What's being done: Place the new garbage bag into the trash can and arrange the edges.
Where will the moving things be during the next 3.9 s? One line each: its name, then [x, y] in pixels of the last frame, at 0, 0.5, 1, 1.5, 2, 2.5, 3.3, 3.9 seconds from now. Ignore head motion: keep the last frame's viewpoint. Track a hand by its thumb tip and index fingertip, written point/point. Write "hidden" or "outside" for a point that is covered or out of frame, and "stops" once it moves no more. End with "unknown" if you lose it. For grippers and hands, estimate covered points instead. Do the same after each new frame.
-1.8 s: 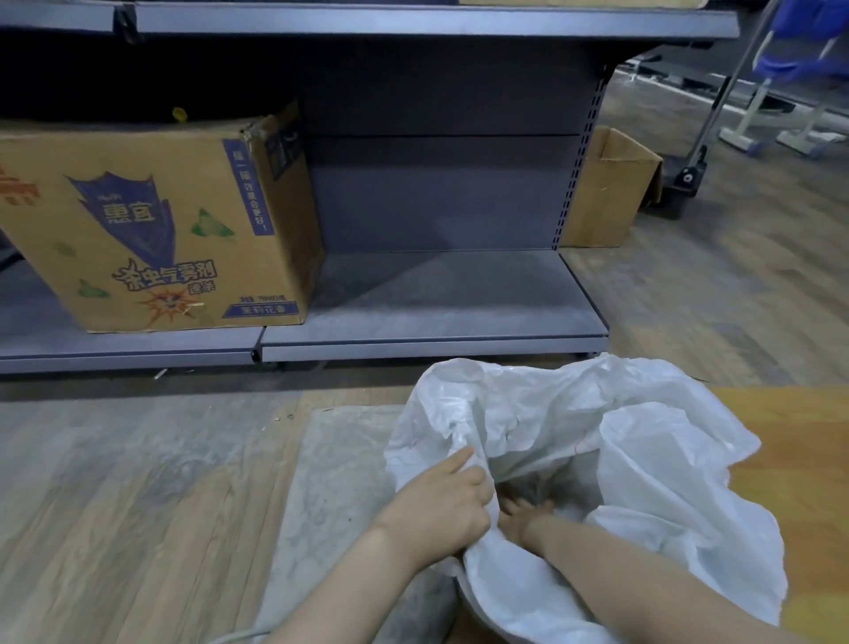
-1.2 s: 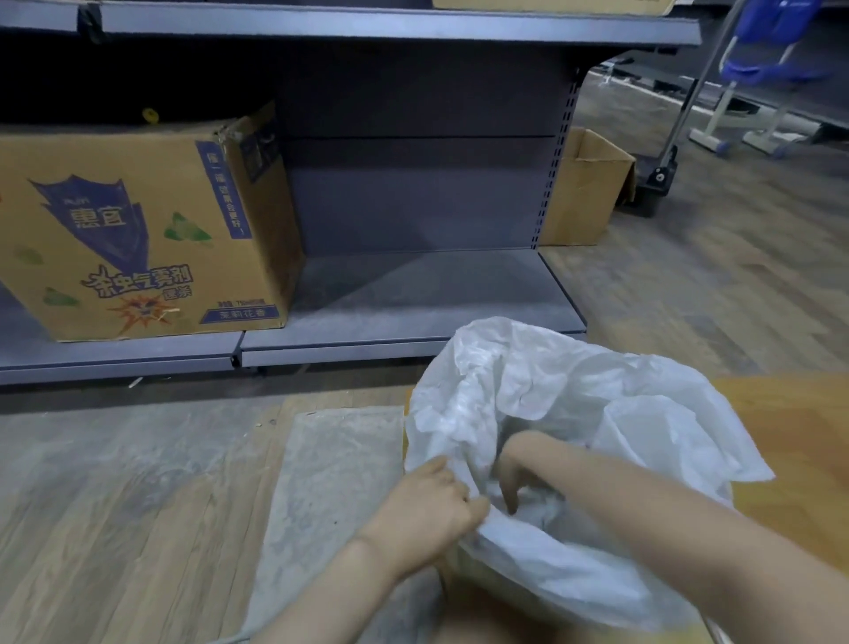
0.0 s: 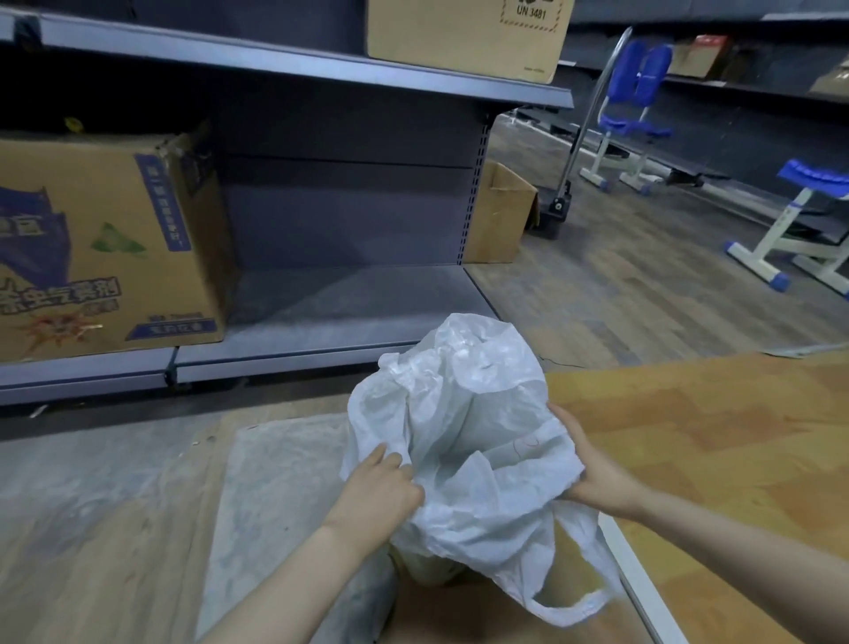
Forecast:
white plastic garbage bag: [467, 445] [479, 447] [469, 449] [464, 445] [478, 425] [502, 413] [476, 425] [477, 444]
small pale green trash can: [454, 505] [461, 500] [456, 502] [445, 485] [469, 463] [491, 458] [461, 471] [451, 472]
left hand: [363, 561]/[389, 539] [473, 576]/[452, 542] [390, 607]/[408, 573] [365, 462]/[390, 454] [440, 461]/[458, 419] [459, 463]/[441, 446] [430, 452]/[433, 431] [419, 450]/[421, 444]
right hand: [533, 490]/[540, 403] [581, 442]/[580, 407] [468, 400]/[465, 356] [500, 395]/[504, 412] [521, 424]/[512, 446] [503, 436]/[495, 491] [479, 467]/[475, 451] [440, 412]/[439, 405]

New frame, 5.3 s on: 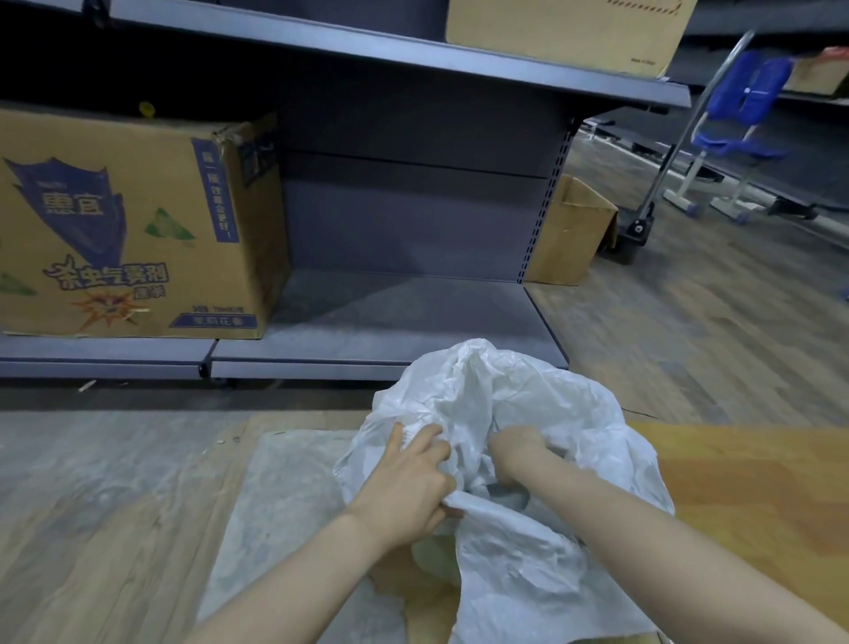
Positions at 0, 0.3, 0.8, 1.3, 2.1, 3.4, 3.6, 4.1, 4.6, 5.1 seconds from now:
white plastic garbage bag: [501, 478] [506, 471] [501, 468] [517, 470] [537, 458] [531, 457] [528, 458] [530, 455] [530, 461] [518, 457]
small pale green trash can: [475, 518] [479, 517] [480, 513] [504, 513] [508, 507] [514, 515] [511, 512] [511, 516] [515, 528] [511, 531]
left hand: [455, 500]/[438, 482] [461, 498]/[442, 482] [463, 497]/[441, 484] [500, 496]/[481, 486] [484, 503]/[461, 408] [504, 527]/[496, 546] [550, 583]/[540, 531] [520, 539]/[514, 528] [500, 498]/[507, 459] [513, 492]/[487, 486]
right hand: [511, 476]/[506, 455] [519, 493]/[517, 473] [502, 459]/[521, 470] [595, 461]/[592, 437] [622, 455]/[600, 431] [605, 506]/[590, 499] [586, 525]/[572, 490] [526, 500]/[534, 504] [538, 499]/[517, 474] [613, 525]/[622, 487]

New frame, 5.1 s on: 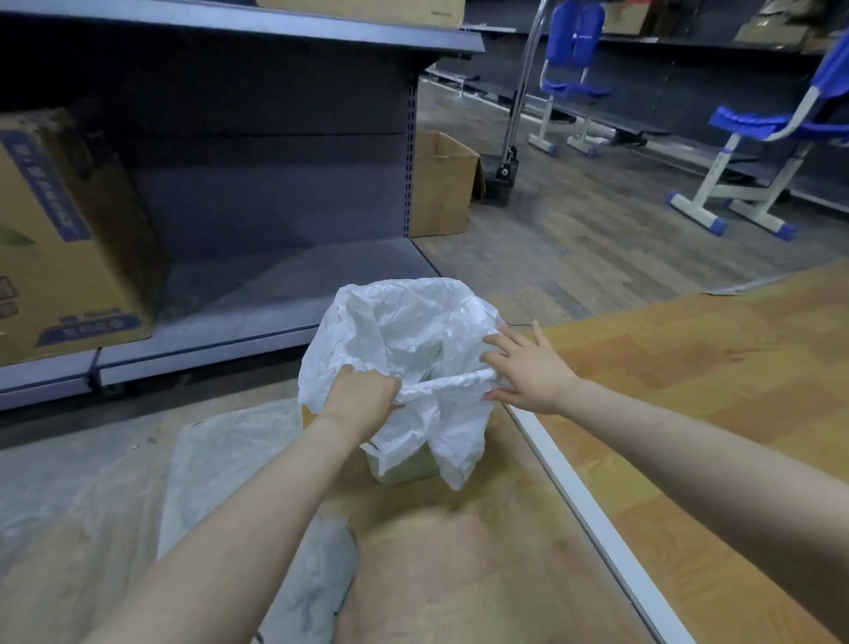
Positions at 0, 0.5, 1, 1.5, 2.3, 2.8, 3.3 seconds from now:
white plastic garbage bag: [405, 365] [426, 369] [417, 365] [408, 363] [412, 361] [413, 350] [413, 342]
small pale green trash can: [405, 418] [420, 416] [412, 414] [408, 415] [412, 410] [419, 398] [419, 398]
left hand: [403, 391]/[383, 394] [393, 347]/[357, 316] [354, 379]/[348, 336] [379, 366]/[336, 366] [417, 400]/[381, 395] [402, 407]/[368, 410] [390, 407]/[365, 412]
right hand: [483, 394]/[488, 367] [489, 322]/[513, 303] [490, 341]/[468, 333] [447, 338]/[448, 327] [436, 353]/[460, 374] [422, 358]/[444, 374] [429, 403]/[447, 392]

